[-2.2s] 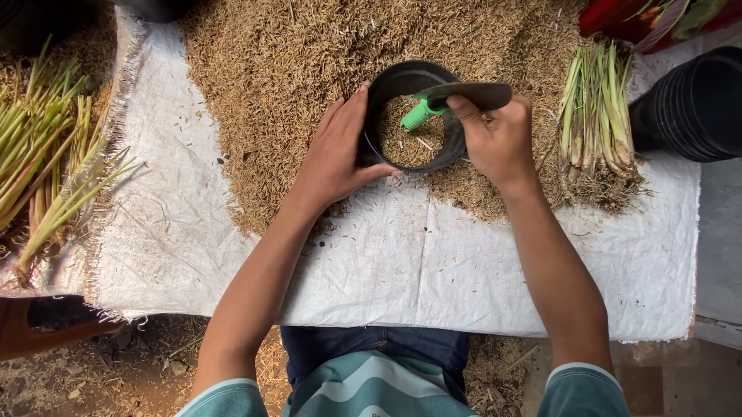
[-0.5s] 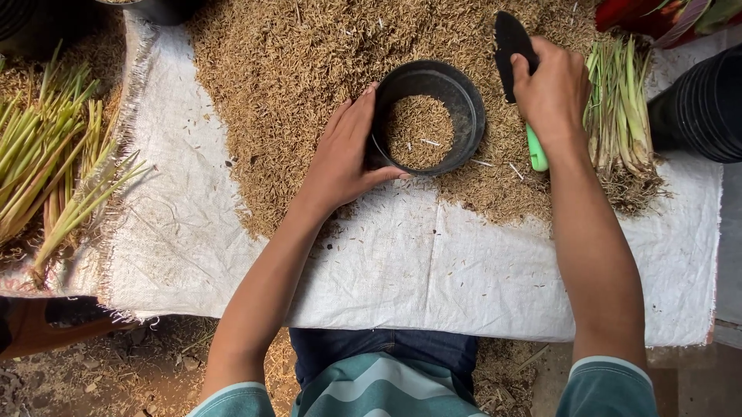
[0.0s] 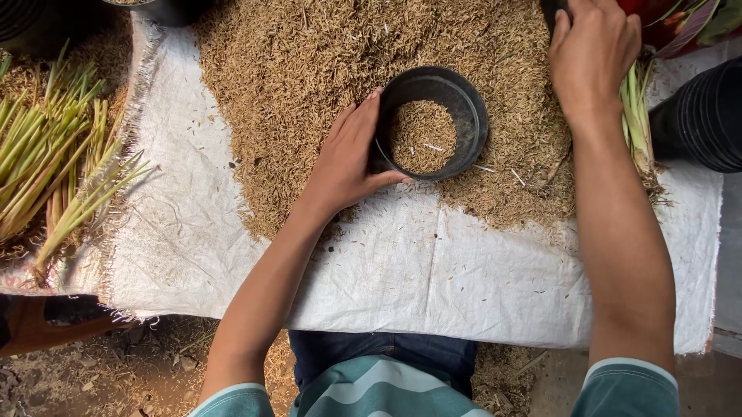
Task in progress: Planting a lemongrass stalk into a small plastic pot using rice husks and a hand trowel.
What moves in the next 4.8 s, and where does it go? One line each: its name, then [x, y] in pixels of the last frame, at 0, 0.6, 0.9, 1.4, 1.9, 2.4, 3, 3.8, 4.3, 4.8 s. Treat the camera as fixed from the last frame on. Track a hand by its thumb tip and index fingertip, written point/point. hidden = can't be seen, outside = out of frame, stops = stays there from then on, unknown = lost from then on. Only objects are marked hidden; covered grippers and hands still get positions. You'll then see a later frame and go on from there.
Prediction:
hand trowel with green handle and black blade: [554, 16] [554, 17] [554, 17] [550, 68] [528, 86] [537, 89] stops
single lemongrass stalk: hidden hidden hidden hidden hidden hidden [581, 114] [638, 102] [646, 67] [470, 81]

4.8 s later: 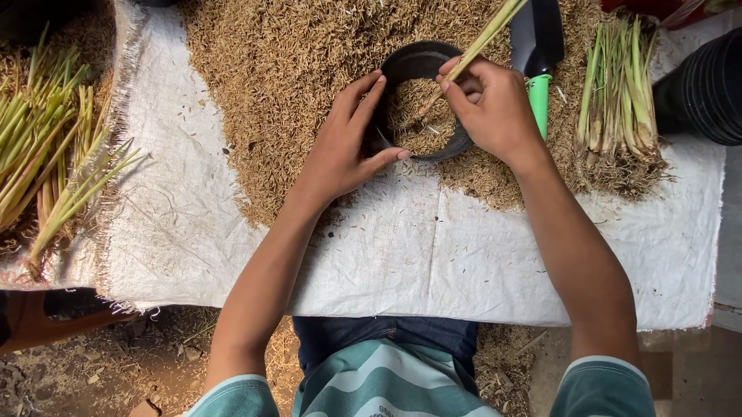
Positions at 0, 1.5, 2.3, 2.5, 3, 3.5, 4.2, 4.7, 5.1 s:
hand trowel with green handle and black blade: [538, 64] [538, 64] [535, 68] [541, 62] [530, 55] [557, 59] [567, 65] [554, 61] [568, 59]
single lemongrass stalk: [470, 56] [460, 56] [453, 60] [448, 57] [456, 66] stops
left hand: [411, 155]/[385, 78] [430, 107]/[441, 76] [439, 88]/[449, 70] [437, 86]/[443, 76] [437, 94]/[447, 79] [437, 99]/[445, 79] stops
right hand: [445, 85]/[443, 78] [441, 84]/[449, 74] [523, 114]/[539, 118] [541, 109]/[550, 106] [534, 100]/[546, 83] [553, 103]/[575, 81] [547, 107]/[573, 90] [552, 98]/[544, 86] [567, 101]/[552, 95]

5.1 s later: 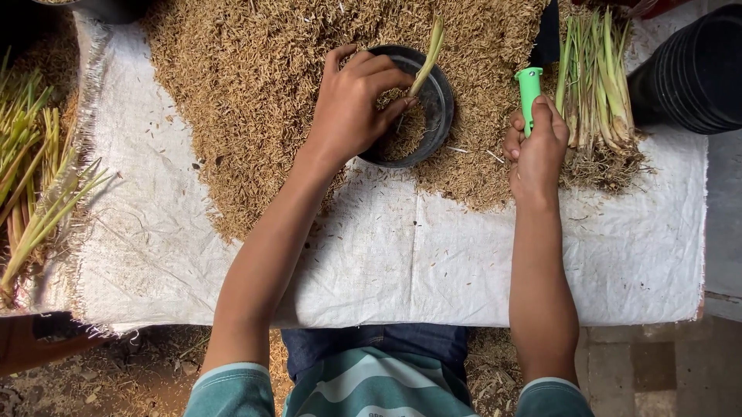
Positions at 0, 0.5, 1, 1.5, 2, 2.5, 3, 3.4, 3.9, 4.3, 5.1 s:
hand trowel with green handle and black blade: [538, 56] [489, 75] [490, 69] [500, 71] [561, 63] [525, 76] [529, 65] [512, 66] [460, 86] [486, 71] [565, 67]
single lemongrass stalk: [423, 74] [422, 69] [420, 70] [420, 70] [418, 68] [420, 70] [418, 69] [418, 68] [418, 70] [417, 69] [410, 62]
left hand: [409, 105]/[412, 84] [409, 103]/[410, 83] [407, 104]/[409, 83] [408, 102]/[408, 83] [404, 103]/[407, 81] [406, 102]/[407, 83] [403, 102]/[407, 82] [401, 101]/[406, 83] [409, 100]/[405, 87] [418, 99]/[407, 81] [399, 91]/[410, 65]
right hand: [539, 99]/[524, 93] [520, 125]/[507, 99] [506, 124]/[513, 92] [506, 115]/[519, 89] [545, 112]/[572, 90] [517, 116]/[530, 101] [535, 104]/[520, 99] [532, 111]/[516, 106] [501, 130]/[496, 100] [510, 116]/[510, 91] [550, 112]/[573, 91]

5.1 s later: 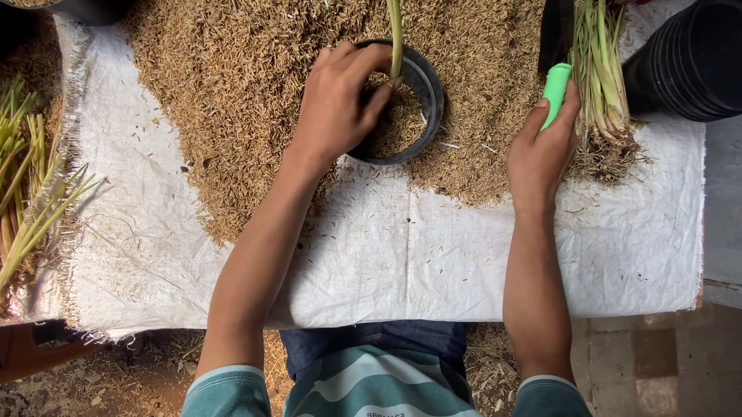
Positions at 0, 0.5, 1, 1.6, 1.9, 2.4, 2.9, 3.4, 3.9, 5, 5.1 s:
hand trowel with green handle and black blade: [558, 56] [520, 62] [504, 64] [503, 54] [451, 77] [492, 42] [515, 45] [508, 49] [467, 93] [444, 114] [442, 115]
left hand: [387, 86]/[397, 59] [394, 84]/[398, 64] [399, 83]/[401, 65] [396, 78]/[400, 57] [401, 80]/[397, 58] stops
right hand: [544, 103]/[566, 81] [514, 106]/[525, 87] [502, 104]/[505, 87] [523, 99]/[506, 97] [492, 123]/[486, 93] [488, 118]/[472, 94] [437, 88]/[438, 77] [470, 58]/[480, 60] [456, 92]/[463, 96] [434, 121]/[442, 108] [433, 121]/[438, 111]

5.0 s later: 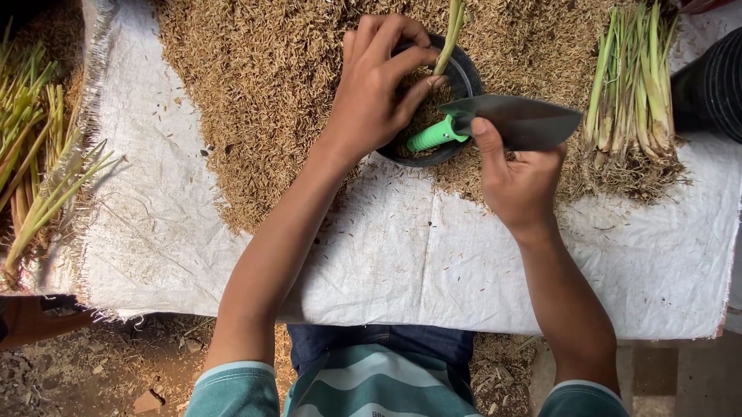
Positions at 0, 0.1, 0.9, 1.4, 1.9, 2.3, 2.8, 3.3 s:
hand trowel with green handle and black blade: [487, 120] [484, 121] hidden hidden [465, 13] [542, 41] [520, 95] [526, 73]

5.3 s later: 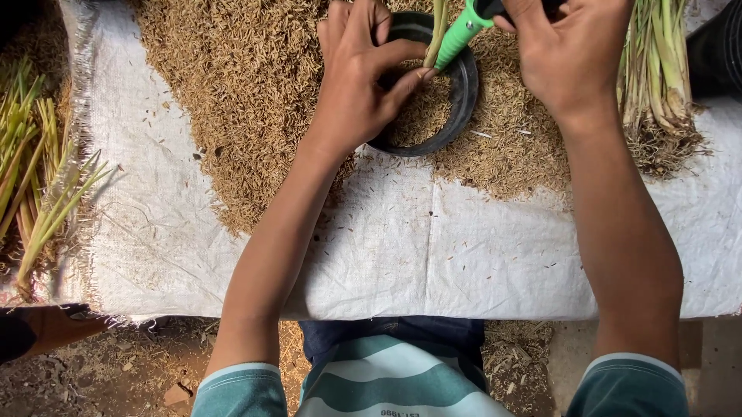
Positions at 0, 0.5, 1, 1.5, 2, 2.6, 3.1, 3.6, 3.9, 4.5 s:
hand trowel with green handle and black blade: hidden [495, 109] [480, 103] [436, 132] [417, 117] [475, 121] [397, 126] [424, 125] [458, 104] [530, 89]
single lemongrass stalk: [435, 44] [450, 47] [442, 72] [430, 47] [414, 37] [434, 35] [426, 35] [427, 39] [428, 36] [438, 43]
left hand: [436, 78]/[427, 51] [389, 47]/outside [438, 94]/[441, 39] [436, 75]/[430, 57] [426, 60]/[427, 49] [442, 64]/[439, 52] [435, 66]/[434, 59] [433, 70]/[434, 59] [433, 71]/[432, 60] [387, 37]/outside

